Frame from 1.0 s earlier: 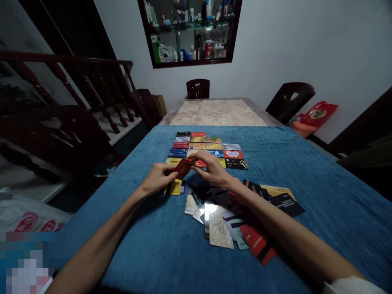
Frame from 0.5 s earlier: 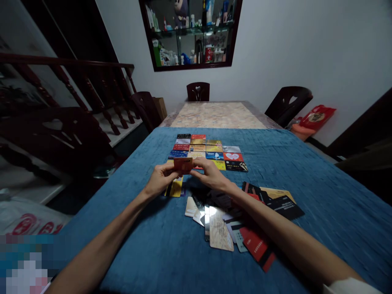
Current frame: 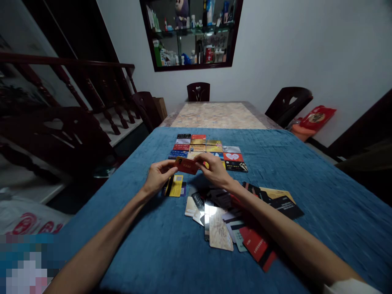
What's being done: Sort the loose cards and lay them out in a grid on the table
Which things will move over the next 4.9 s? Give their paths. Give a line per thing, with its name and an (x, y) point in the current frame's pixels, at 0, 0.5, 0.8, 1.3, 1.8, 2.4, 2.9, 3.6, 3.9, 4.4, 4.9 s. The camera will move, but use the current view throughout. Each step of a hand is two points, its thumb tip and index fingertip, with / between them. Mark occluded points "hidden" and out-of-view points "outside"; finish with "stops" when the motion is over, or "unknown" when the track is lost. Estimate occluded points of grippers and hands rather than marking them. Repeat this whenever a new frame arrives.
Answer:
red card with gold lettering: (187, 166) (190, 172) (189, 173) (190, 165) (205, 158) (227, 151) (233, 139) (230, 141) stops
left hand: (181, 169)/(180, 164) (180, 174)/(182, 170) (181, 176)/(183, 175) (181, 167)/(182, 166) (196, 159)/(197, 151) (219, 154)/(224, 144) (225, 143)/(227, 138) (223, 142)/(224, 141) stops
right hand: (196, 163)/(193, 164) (199, 170)/(194, 169) (199, 170)/(195, 169) (198, 169)/(193, 157) (211, 163)/(206, 151) (232, 156)/(228, 144) (238, 145)/(236, 134) (236, 144)/(233, 139) stops

